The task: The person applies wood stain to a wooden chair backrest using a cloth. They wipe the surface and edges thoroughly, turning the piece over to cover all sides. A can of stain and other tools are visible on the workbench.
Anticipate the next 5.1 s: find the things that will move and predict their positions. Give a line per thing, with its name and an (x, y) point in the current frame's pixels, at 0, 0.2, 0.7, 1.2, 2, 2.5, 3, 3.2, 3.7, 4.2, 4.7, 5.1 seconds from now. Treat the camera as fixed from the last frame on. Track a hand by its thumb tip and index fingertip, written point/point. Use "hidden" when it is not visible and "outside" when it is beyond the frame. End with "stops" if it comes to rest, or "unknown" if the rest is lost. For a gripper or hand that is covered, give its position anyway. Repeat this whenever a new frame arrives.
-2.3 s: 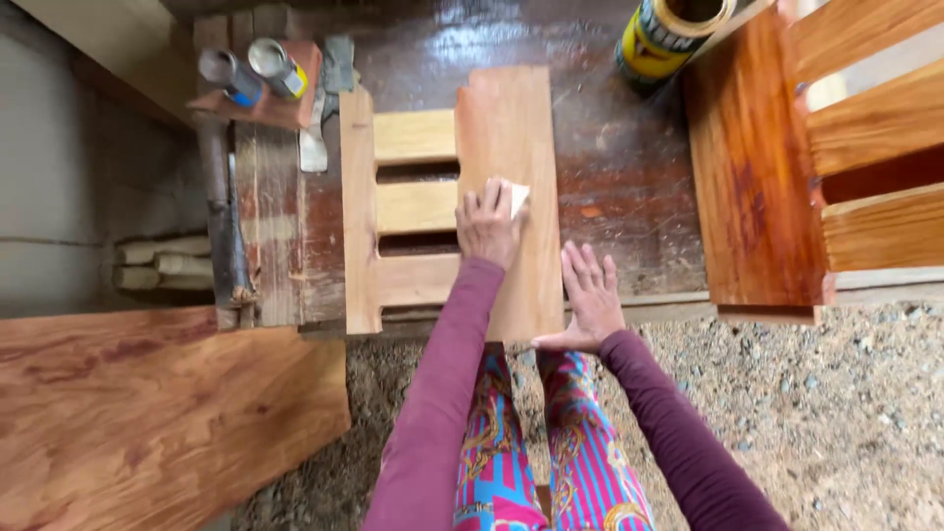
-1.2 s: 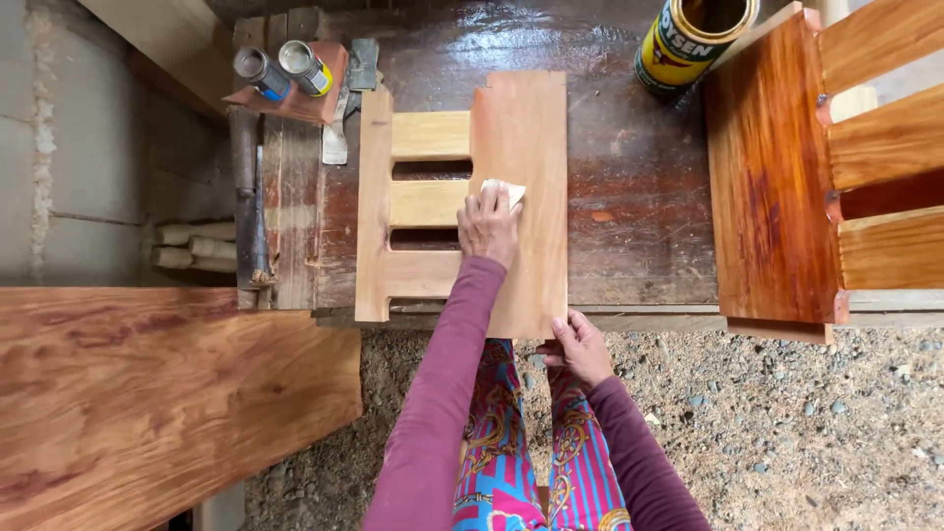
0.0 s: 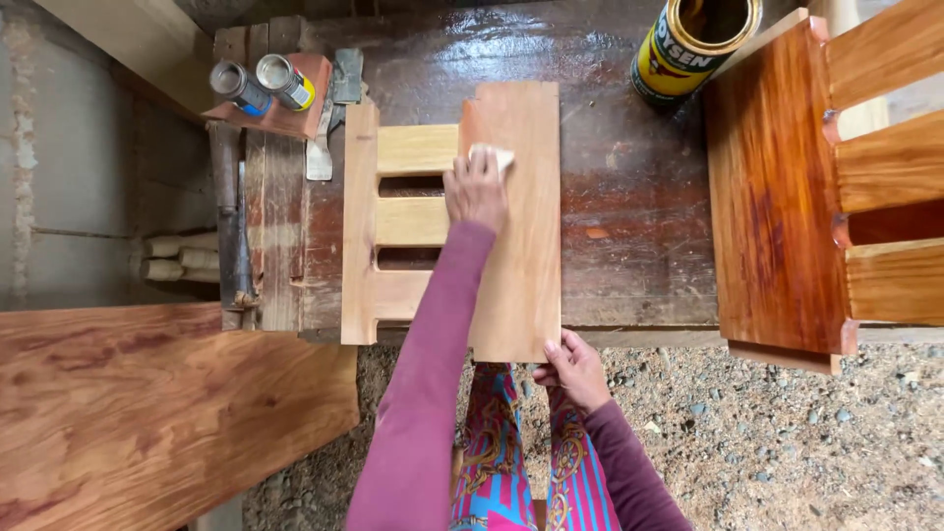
small folded white cloth: (494, 158) (498, 234) (511, 176) (521, 223) (537, 258) (547, 231) (555, 286) (548, 327) (537, 331) (550, 184) (561, 96) (547, 159)
left hand: (497, 183)/(488, 163) (507, 244)/(498, 229) (513, 205)/(504, 181) (528, 244)/(518, 225) (547, 274)/(537, 250) (545, 266)/(548, 238) (551, 311)/(554, 290) (548, 342)/(550, 321) (544, 340)/(541, 318) (545, 203)/(554, 175) (550, 126)/(556, 99) (542, 183)/(546, 162)
right hand: (549, 341)/(544, 329) (550, 343)/(545, 330) (546, 342)/(543, 324) (546, 342)/(542, 323) (555, 338)/(546, 321) (560, 340)/(542, 324) (603, 327)/(542, 324) (602, 328)/(541, 328) (548, 346)/(537, 341) (544, 342)/(536, 342) (548, 328)/(541, 342) (548, 328)/(539, 339)

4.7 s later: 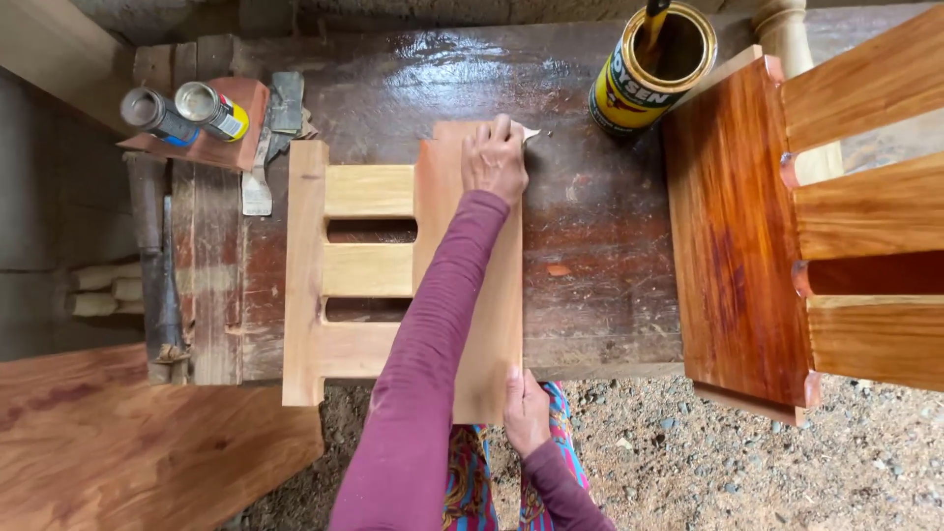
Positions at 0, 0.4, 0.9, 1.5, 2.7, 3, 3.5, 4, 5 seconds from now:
small folded white cloth: (521, 134) (509, 198) (490, 334) (480, 296) (444, 187) (442, 203) (443, 201) (463, 355) (485, 178)
left hand: (510, 164)/(516, 137) (504, 223)/(507, 201) (493, 348)/(492, 320) (479, 307)/(480, 279) (448, 203)/(441, 184) (441, 230)/(440, 205) (442, 218)/(442, 193) (465, 364)/(461, 343) (481, 207)/(478, 188)
right hand: (514, 370)/(509, 382) (514, 370)/(507, 378) (516, 367)/(505, 369) (515, 365)/(508, 370) (513, 368)/(506, 367) (514, 368)/(508, 367) (514, 366)/(507, 370) (515, 363)/(507, 369) (518, 362)/(511, 358)

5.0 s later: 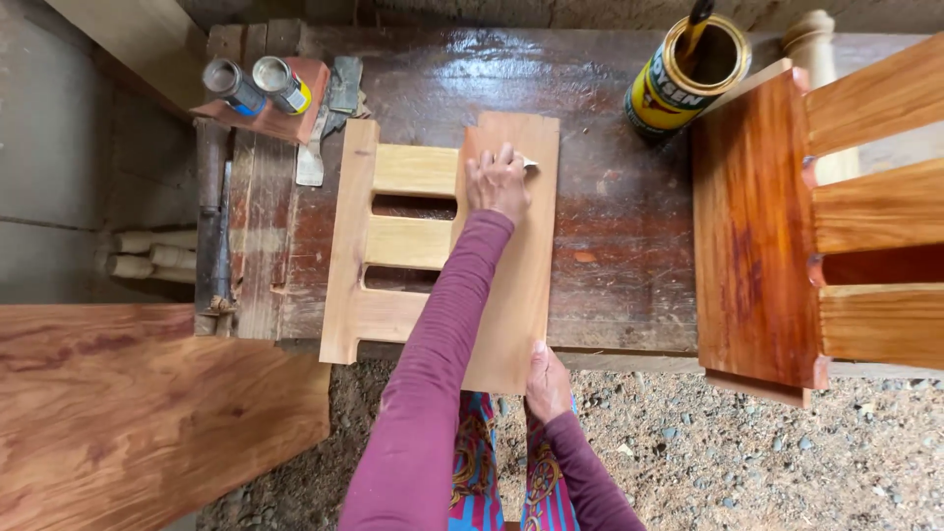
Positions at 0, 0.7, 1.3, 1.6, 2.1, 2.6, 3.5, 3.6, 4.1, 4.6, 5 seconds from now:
small folded white cloth: (522, 162) (527, 180) (533, 170) (525, 335) (535, 224) (546, 155) (512, 177) (503, 246) (495, 157) (475, 286) (467, 245)
left hand: (515, 191)/(514, 171) (520, 208)/(522, 189) (526, 201)/(529, 175) (525, 349)/(528, 325) (533, 242)/(537, 220) (544, 172)/(541, 158) (511, 209)/(511, 190) (501, 273)/(500, 244) (489, 183)/(491, 162) (475, 306)/(474, 283) (465, 271)/(467, 247)
right hand: (539, 344)/(530, 342) (544, 346)/(533, 346) (547, 341)/(529, 362) (548, 344)/(524, 353) (547, 342)/(525, 356) (555, 341)/(524, 354) (543, 343)/(523, 345) stops

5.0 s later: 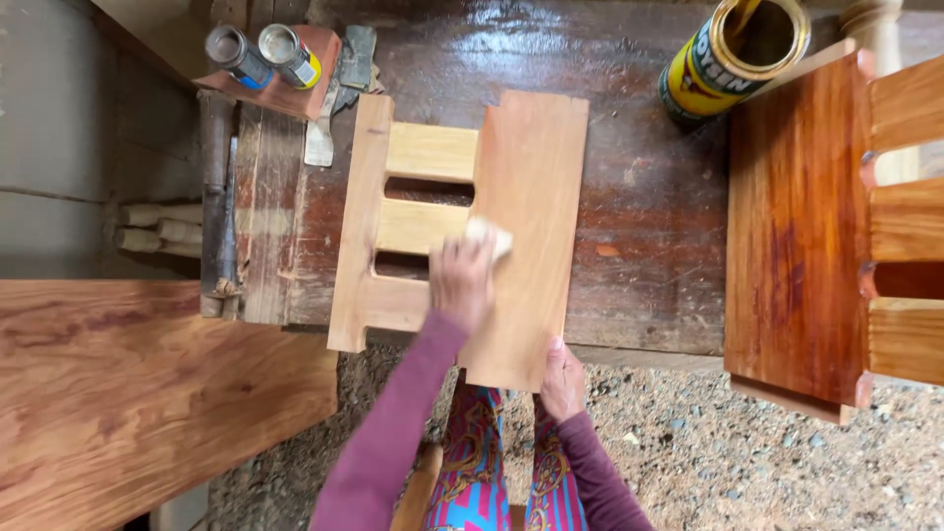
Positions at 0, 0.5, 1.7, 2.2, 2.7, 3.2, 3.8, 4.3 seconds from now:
small folded white cloth: (490, 237) (493, 176) (491, 253) (480, 350) (498, 199) (491, 166) (490, 138) (494, 100)
left hand: (486, 265)/(489, 240) (493, 202)/(495, 186) (484, 277)/(492, 258) (476, 360)/(482, 338) (494, 221)/(498, 196) (489, 195)/(492, 175) (485, 157)/(489, 136) (493, 118)/(492, 110)

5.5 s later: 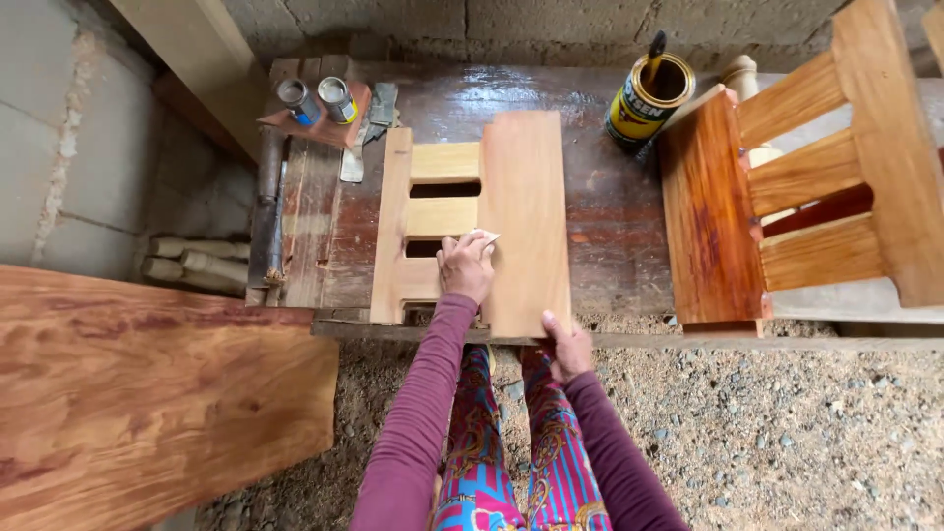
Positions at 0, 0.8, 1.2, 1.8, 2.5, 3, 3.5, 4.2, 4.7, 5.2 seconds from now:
pale slatted wooden chair backrest: (478, 223) (531, 198) (539, 205) (533, 193) (541, 191) (535, 188) (540, 187) (546, 218) (536, 215) (538, 216)
small folded white cloth: (484, 237) (604, 230) (621, 280) (628, 260) (648, 282) (645, 277) (663, 300) (561, 188) (474, 97) (455, 54)
left hand: (489, 250)/(490, 245) (604, 256)/(612, 230) (623, 301)/(617, 273) (610, 279)/(625, 275) (625, 284)/(649, 282) (634, 286)/(641, 288) (627, 291)/(655, 292) (549, 209)/(558, 203) (473, 119)/(472, 111) (453, 80)/(455, 74)
right hand: (548, 313)/(547, 306) (639, 310)/(650, 283) (619, 316)/(639, 270) (623, 302)/(639, 260) (628, 299)/(643, 259) (621, 299)/(641, 257) (628, 296)/(638, 262) (614, 311)/(634, 266) stops

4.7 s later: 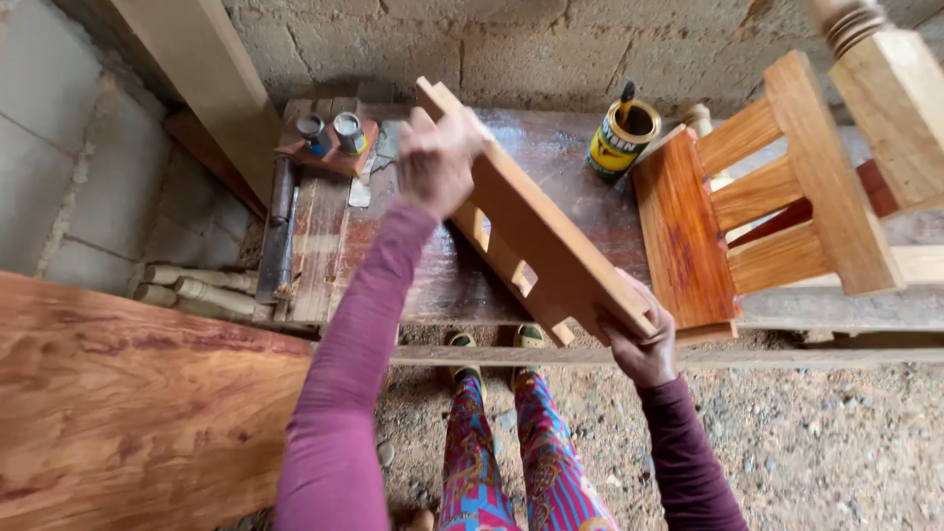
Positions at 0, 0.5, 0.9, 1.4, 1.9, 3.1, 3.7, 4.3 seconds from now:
pale slatted wooden chair backrest: (527, 230) (528, 230) (534, 228) (552, 224) (549, 223) (535, 232) stops
small folded white cloth: (474, 128) (456, 96) (471, 125) (472, 65) (472, 60) (476, 124) (455, 96) (489, 145)
left hand: (472, 146)/(471, 140) (454, 117)/(455, 113) (476, 132)/(475, 132) (476, 80)/(469, 84) (479, 69)/(461, 61) (483, 138)/(485, 137) (464, 107)/(463, 102) (505, 170)/(509, 167)

